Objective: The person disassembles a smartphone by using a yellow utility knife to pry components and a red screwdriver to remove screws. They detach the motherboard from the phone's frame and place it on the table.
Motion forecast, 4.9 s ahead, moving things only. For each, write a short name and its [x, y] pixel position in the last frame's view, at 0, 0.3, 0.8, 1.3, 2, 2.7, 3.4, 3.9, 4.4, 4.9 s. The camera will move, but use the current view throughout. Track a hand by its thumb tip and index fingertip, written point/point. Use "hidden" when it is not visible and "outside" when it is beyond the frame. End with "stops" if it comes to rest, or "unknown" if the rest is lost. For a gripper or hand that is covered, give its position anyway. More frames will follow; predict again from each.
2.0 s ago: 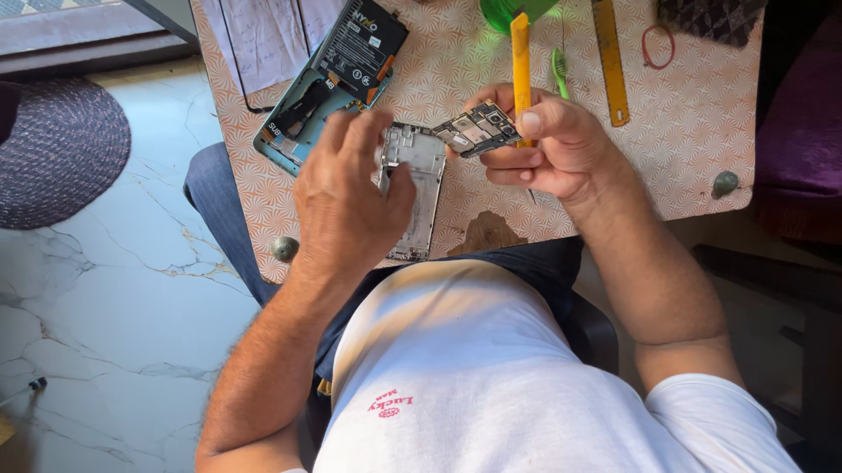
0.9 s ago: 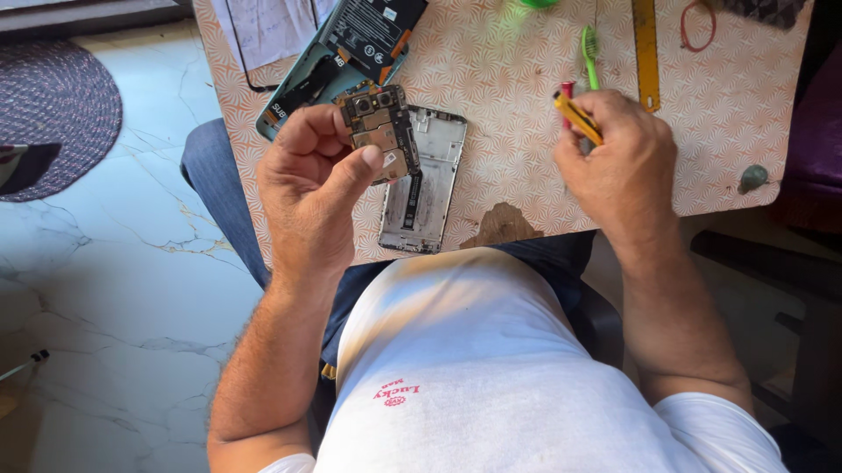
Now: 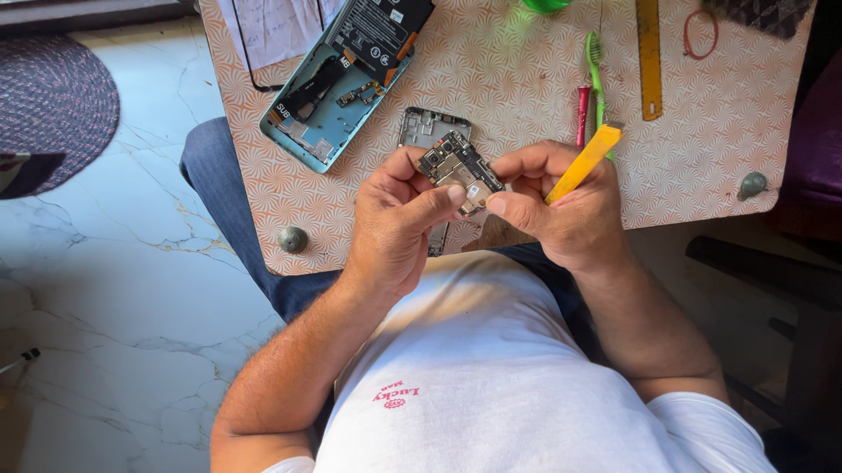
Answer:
yellow utility knife: [580, 167] [592, 170] [599, 187] [573, 244] [563, 216] [567, 222] [574, 239] [534, 250] [462, 197] [399, 118]
phone motherboard: [459, 173] [463, 184] [467, 185] [463, 195] [454, 183] [457, 184] [454, 173] [366, 179] [293, 211] [275, 209]
narrow black plastic strip: [478, 162] [478, 171] [482, 176] [474, 191] [463, 176] [471, 178] [496, 175] [475, 171] [408, 138] [361, 88]
left hand: [456, 190]/[445, 169] [457, 189]/[448, 161] [460, 200]/[449, 173] [463, 203]/[458, 191] [468, 194]/[457, 179] [465, 195]/[459, 177] [452, 191]/[440, 167] [364, 198]/[342, 178] [295, 223]/[270, 208] [272, 218]/[256, 199]
right hand: [496, 202]/[499, 170] [503, 200]/[507, 169] [505, 197]/[516, 178] [486, 197]/[500, 186] [474, 182]/[493, 169] [479, 194]/[497, 178] [486, 187]/[502, 176] [474, 175]/[476, 181] [420, 150]/[412, 145] [368, 96]/[352, 97]

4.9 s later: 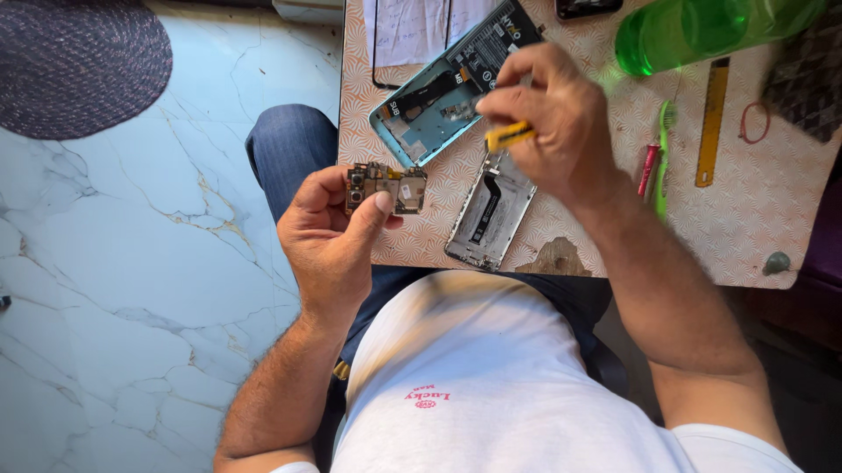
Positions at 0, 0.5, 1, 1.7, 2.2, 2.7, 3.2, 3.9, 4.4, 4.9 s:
yellow utility knife: [510, 134] [520, 72] [677, 136] [618, 196] [578, 162] [554, 161] [533, 141] [577, 143] [640, 192] [657, 202]
phone motherboard: [385, 189] [410, 194] [493, 200] [530, 196] [515, 208] [472, 198] [392, 149] [480, 184] [574, 199] [586, 201]
narrow black plastic strip: [479, 100] [493, 75] [507, 50] stops
left hand: [382, 197]/[369, 175] [406, 201]/[396, 176] [486, 204]/[478, 181] [523, 201]/[516, 176] [509, 217]/[503, 195] [464, 205]/[456, 183] [384, 159]/[368, 144] [463, 190]/[458, 168] [542, 201]/[542, 187] [518, 207]/[507, 163]
right hand: [484, 109]/[478, 105] [503, 65]/[501, 50] [624, 152]/[622, 138] [594, 196]/[610, 185] [568, 167]/[580, 163] [574, 172]/[586, 175] [535, 149]/[547, 150] [547, 183]/[536, 157] [583, 230]/[593, 175] [604, 219]/[615, 189]

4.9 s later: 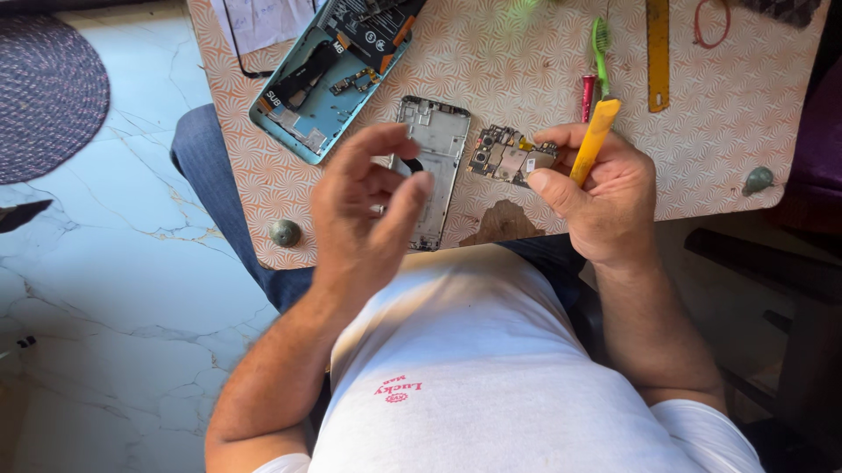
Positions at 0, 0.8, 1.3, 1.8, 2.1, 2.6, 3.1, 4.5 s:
yellow utility knife: [592, 145] [571, 182] [572, 204] [569, 197] [572, 207] [542, 291] [574, 286] [612, 174]
phone motherboard: [513, 158] [492, 193] [496, 217] [495, 221] [493, 220] [495, 212] [489, 223] [477, 195]
left hand: [426, 184]/[406, 136] [460, 206]/[459, 182] [481, 220]/[491, 191] [476, 222]/[493, 202] [481, 223]/[486, 175] [481, 234]/[481, 210] [478, 225]/[478, 206] [464, 206]/[468, 178]
right hand: [536, 175]/[544, 137] [518, 208]/[523, 170] [524, 220]/[522, 185] [526, 220]/[515, 188] [521, 220]/[524, 190] [510, 233]/[512, 241] [529, 227]/[534, 221] [588, 195]/[575, 163]

